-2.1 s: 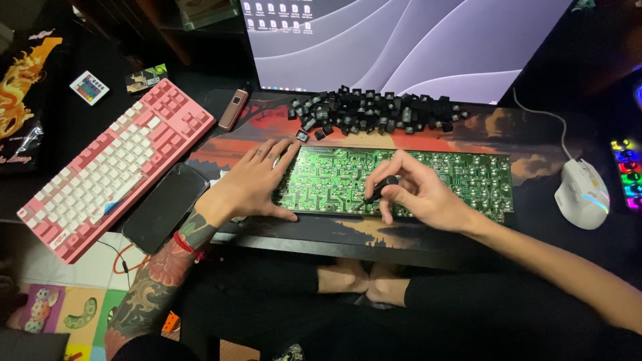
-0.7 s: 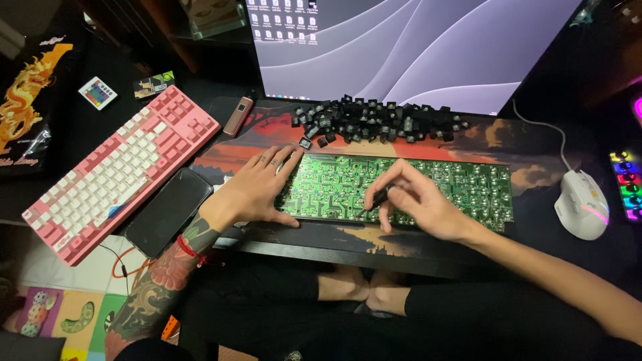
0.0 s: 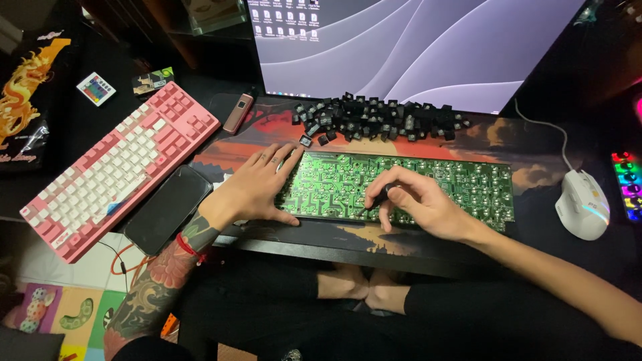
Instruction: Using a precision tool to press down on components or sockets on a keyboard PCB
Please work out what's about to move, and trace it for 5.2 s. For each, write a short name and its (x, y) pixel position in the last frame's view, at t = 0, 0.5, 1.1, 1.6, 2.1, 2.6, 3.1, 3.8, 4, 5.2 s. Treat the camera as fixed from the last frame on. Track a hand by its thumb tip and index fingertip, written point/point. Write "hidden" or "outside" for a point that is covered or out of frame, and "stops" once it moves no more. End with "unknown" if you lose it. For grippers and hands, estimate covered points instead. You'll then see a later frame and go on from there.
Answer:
black precision screwdriver: (380, 198) (383, 197) (383, 196) (382, 196) (380, 201) (381, 195) (382, 197) (376, 196) (377, 195) (358, 200)
left hand: (297, 227)/(301, 147) (297, 227)/(302, 147) (297, 227)/(301, 147) (299, 229)/(302, 147) (297, 228)/(301, 147) (298, 227)/(302, 147) (297, 228)/(302, 147) (298, 229)/(302, 147) (305, 233)/(308, 147) (365, 209)/(358, 187)
right hand: (391, 188)/(375, 196) (388, 194)/(383, 189) (386, 199)/(383, 191) (398, 182)/(372, 190) (391, 193)/(376, 197) (396, 181)/(371, 189) (388, 196)/(385, 189) (372, 209)/(366, 194) (370, 212)/(373, 193) (358, 215)/(356, 202)

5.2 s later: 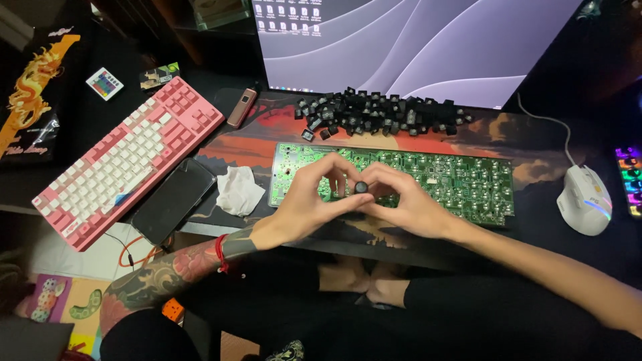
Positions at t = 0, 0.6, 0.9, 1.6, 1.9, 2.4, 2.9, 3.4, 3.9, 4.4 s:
left hand: (366, 199)/(360, 177) (371, 192)/(372, 174) (370, 198)/(373, 170) (365, 191)/(369, 178) (365, 201)/(361, 175) (365, 198)/(366, 177) (368, 202)/(366, 179) (363, 197)/(370, 178) (366, 202)/(365, 182) (363, 200)/(368, 177)

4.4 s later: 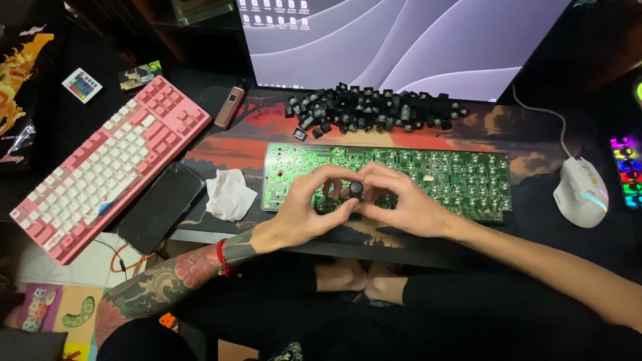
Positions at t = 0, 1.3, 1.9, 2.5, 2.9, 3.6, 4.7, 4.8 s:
black precision screwdriver: (355, 192) (357, 191) (355, 190) (356, 193) (358, 193) (358, 195) (330, 179) (329, 179)
left hand: (357, 200)/(361, 177) (356, 199)/(359, 179) (356, 199)/(355, 177) (356, 202)/(358, 176) (355, 202)/(362, 181) (357, 203)/(363, 184) (329, 185)/(338, 169) (327, 186)/(337, 170)

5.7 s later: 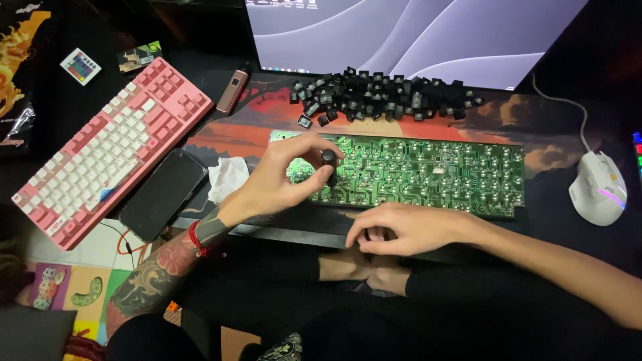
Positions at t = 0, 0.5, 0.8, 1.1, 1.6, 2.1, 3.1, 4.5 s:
left hand: (329, 167)/(340, 155) (330, 168)/(339, 157) (329, 169)/(338, 159) (331, 171)/(345, 157) (338, 168)/(344, 157) (326, 157)/(351, 171) (320, 154)/(339, 159) (317, 149)/(346, 169)

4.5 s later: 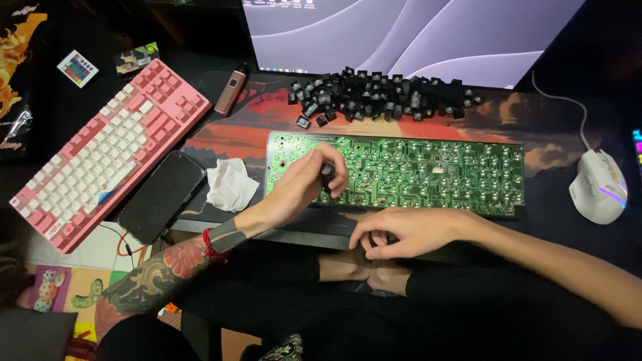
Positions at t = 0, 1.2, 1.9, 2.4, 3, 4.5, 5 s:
left hand: (315, 149)/(344, 169) (324, 160)/(332, 161) (313, 152)/(339, 165) (316, 149)/(346, 182) (317, 149)/(343, 184) (325, 158)/(333, 161) (317, 151)/(339, 174)

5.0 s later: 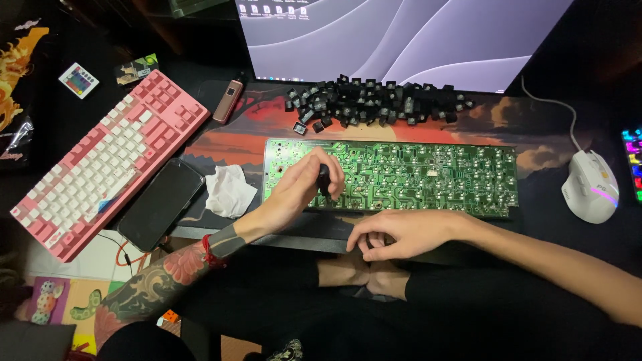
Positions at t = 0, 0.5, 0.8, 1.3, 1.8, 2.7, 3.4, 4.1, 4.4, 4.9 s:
left hand: (312, 156)/(334, 178) (310, 157)/(334, 173) (316, 160)/(326, 161) (316, 160)/(330, 172) (311, 152)/(337, 185) (315, 162)/(328, 166) (314, 159)/(336, 171) (309, 152)/(335, 172) (321, 162)/(336, 168) (322, 162)/(334, 178)

